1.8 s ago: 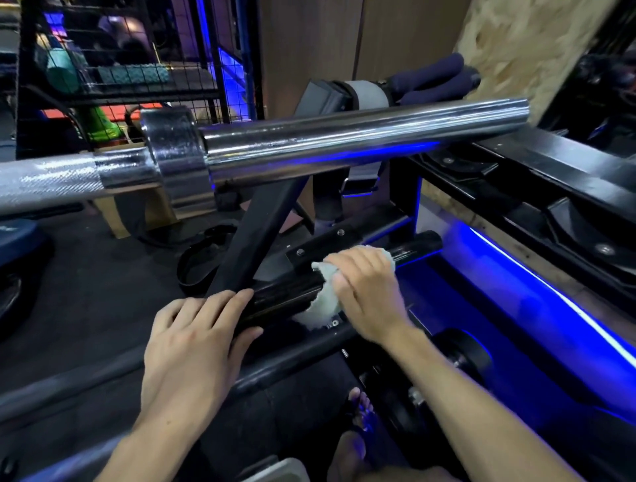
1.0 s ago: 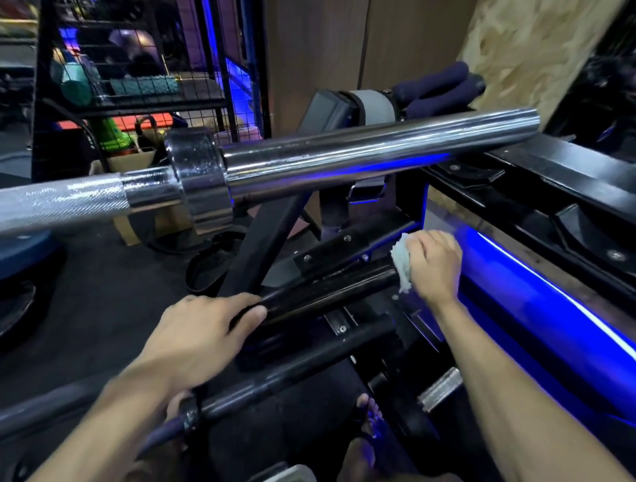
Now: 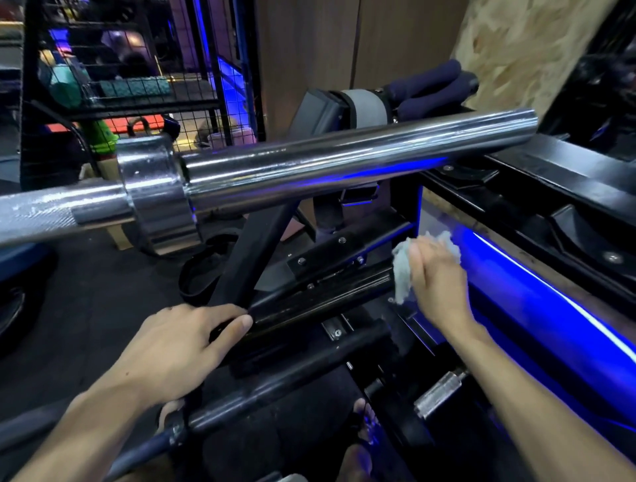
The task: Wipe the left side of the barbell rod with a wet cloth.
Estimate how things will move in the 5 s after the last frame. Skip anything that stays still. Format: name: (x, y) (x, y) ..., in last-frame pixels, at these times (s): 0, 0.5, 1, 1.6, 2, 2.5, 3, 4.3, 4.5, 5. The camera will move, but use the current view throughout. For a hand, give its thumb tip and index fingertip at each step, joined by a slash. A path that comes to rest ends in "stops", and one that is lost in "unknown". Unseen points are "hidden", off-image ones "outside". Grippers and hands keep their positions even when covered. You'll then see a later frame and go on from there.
light blue cloth: (412, 260) (349, 290) (291, 315) (349, 287) (284, 309) (383, 277) (351, 293) (429, 258) (445, 264) (287, 307)
left hand: (246, 317)/(254, 310) (248, 308)/(249, 320) (245, 303)/(227, 327) (240, 310)/(239, 308) (236, 301)/(239, 307) (211, 298)/(217, 311) (201, 276)/(217, 325) (213, 301)/(222, 321) (212, 296)/(218, 318) (218, 313)/(223, 312)
right hand: (419, 259)/(406, 260) (353, 285)/(343, 269) (304, 291)/(303, 292) (349, 285)/(347, 264) (264, 330)/(267, 295) (316, 292)/(311, 262) (336, 305)/(320, 275) (442, 232)/(444, 247) (444, 235)/(451, 245) (248, 343)/(228, 308)

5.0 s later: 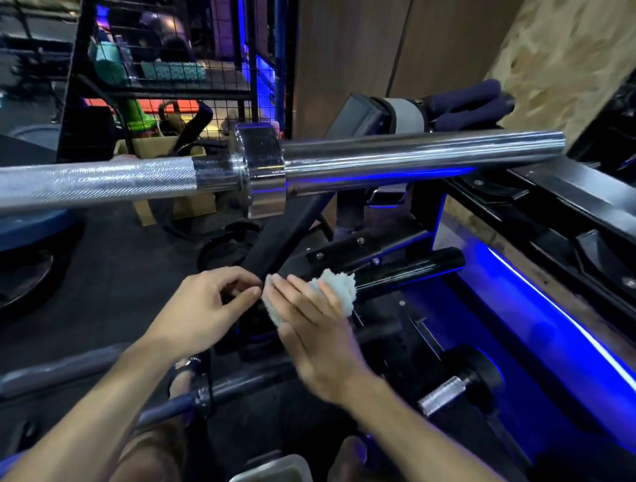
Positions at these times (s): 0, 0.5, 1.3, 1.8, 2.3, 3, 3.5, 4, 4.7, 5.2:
light blue cloth: (320, 293) (308, 300) (419, 247) (334, 265) (346, 268) (333, 273) (359, 265) (443, 261) (358, 291) (438, 244)
left hand: (259, 291)/(263, 290) (247, 269)/(254, 284) (242, 280)/(250, 280) (227, 272)/(241, 270) (216, 273)/(241, 270) (240, 272)/(247, 274) (242, 270)/(250, 274) (256, 276)/(250, 291) (251, 269)/(249, 290) (251, 270)/(254, 287)
right hand: (283, 321)/(267, 288) (291, 325)/(273, 290) (423, 248)/(418, 241) (343, 271)/(339, 260) (356, 273)/(350, 264) (342, 282)/(336, 260) (370, 279)/(370, 255) (450, 242)/(452, 245) (358, 287)/(350, 268) (447, 248)/(430, 247)

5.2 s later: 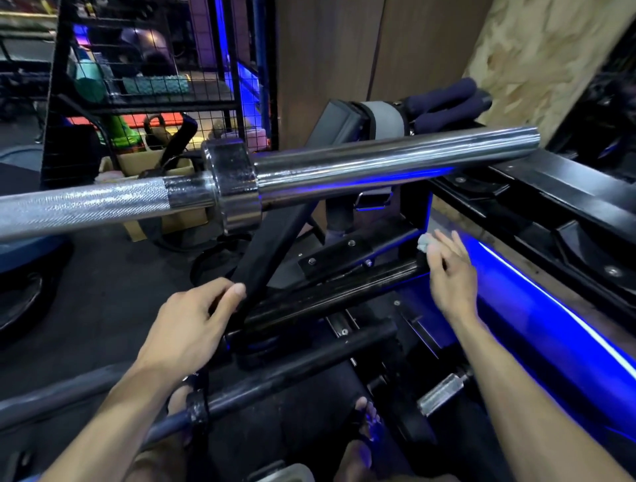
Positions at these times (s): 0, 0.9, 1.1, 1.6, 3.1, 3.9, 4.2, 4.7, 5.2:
light blue cloth: (425, 244) (293, 304) (336, 299) (330, 313) (412, 275) (420, 267) (325, 282) (258, 338) (219, 330)
left hand: (237, 283)/(241, 299) (215, 277)/(224, 289) (217, 274)/(228, 289) (216, 274)/(223, 288) (245, 288)/(240, 297) (253, 306)/(250, 306) (228, 275)/(226, 290) (207, 272)/(219, 284) (192, 349)/(182, 343)
right hand: (433, 247)/(418, 247) (277, 340)/(263, 310) (337, 294)/(339, 276) (334, 287)/(330, 279) (423, 253)/(416, 254) (434, 252)/(418, 248) (328, 301)/(322, 276) (264, 317)/(259, 298) (219, 318)/(209, 309)

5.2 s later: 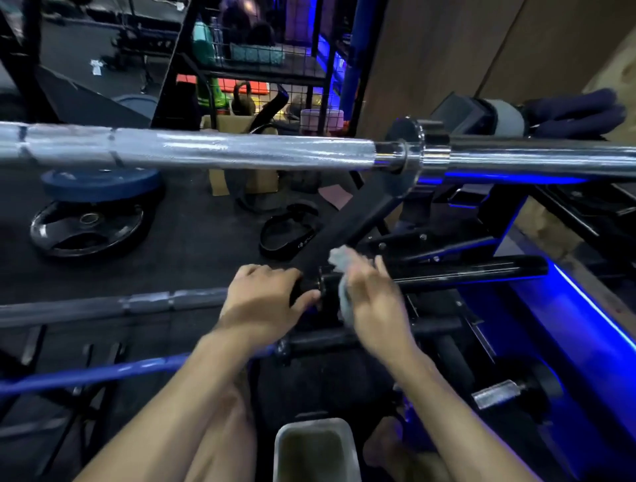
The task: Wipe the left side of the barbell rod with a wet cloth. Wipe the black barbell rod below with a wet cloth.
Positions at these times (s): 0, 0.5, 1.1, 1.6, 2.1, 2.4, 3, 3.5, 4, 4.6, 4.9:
light blue cloth: (344, 278) (323, 275) (320, 358) outside outside (141, 446) (214, 406) (202, 398) (232, 363) (256, 293) (240, 290)
left hand: (317, 288)/(300, 283) (319, 288)/(308, 282) (274, 383)/(296, 351) outside (142, 439)/outside (173, 342)/(169, 370) (145, 386)/(158, 371) (175, 373)/(159, 390) (205, 321)/(233, 329) (149, 308)/(141, 286) (142, 311)/(130, 309)
right hand: (351, 268)/(333, 261) (317, 251)/(324, 265) (334, 321)/(329, 346) outside (225, 407)/(250, 476) (174, 427)/(187, 414) (249, 393)/(254, 338) (229, 383)/(249, 400) (219, 349)/(224, 337) (245, 298)/(253, 279) (238, 273)/(257, 300)

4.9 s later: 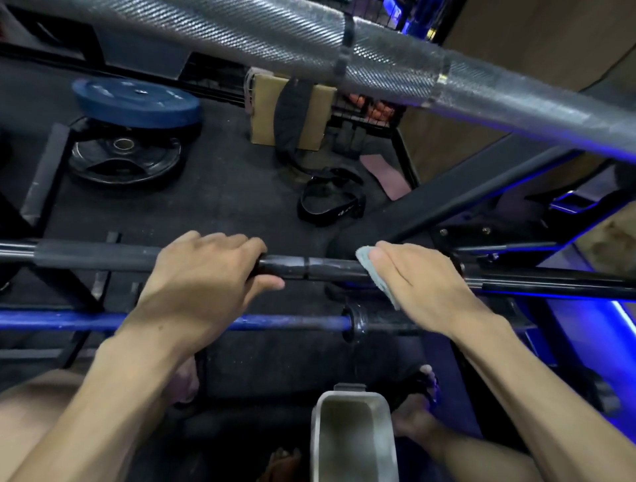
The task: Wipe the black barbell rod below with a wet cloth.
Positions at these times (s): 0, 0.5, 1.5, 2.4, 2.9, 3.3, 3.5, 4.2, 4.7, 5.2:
light blue cloth: (374, 268) (366, 262) (370, 268) (343, 266) (383, 276) (377, 274) (303, 278) (295, 266) (413, 259) (311, 288)
left hand: (283, 278)/(251, 269) (285, 276)/(255, 258) (279, 272)/(251, 246) stops
right hand: (375, 250)/(390, 282) (375, 255)/(368, 272) (374, 262)/(367, 264) (339, 259)/(341, 276) (397, 246)/(402, 264) (395, 252)/(397, 267) (306, 266)/(309, 280) (297, 245)/(299, 261) (412, 268)/(414, 249) (345, 301)/(322, 254)

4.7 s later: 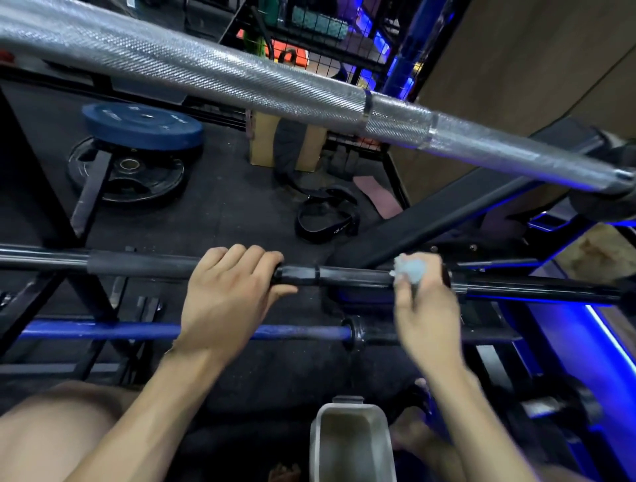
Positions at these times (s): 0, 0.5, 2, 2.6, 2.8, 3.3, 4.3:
light blue cloth: (408, 269) (319, 295) (321, 264) (314, 266) (321, 265) (322, 271) (372, 232)
right hand: (407, 277)/(409, 261) (350, 307)/(328, 265) (324, 248)/(314, 271) (324, 256)/(314, 272) (331, 255)/(316, 275) (331, 272)/(311, 271) (364, 230)/(366, 227)

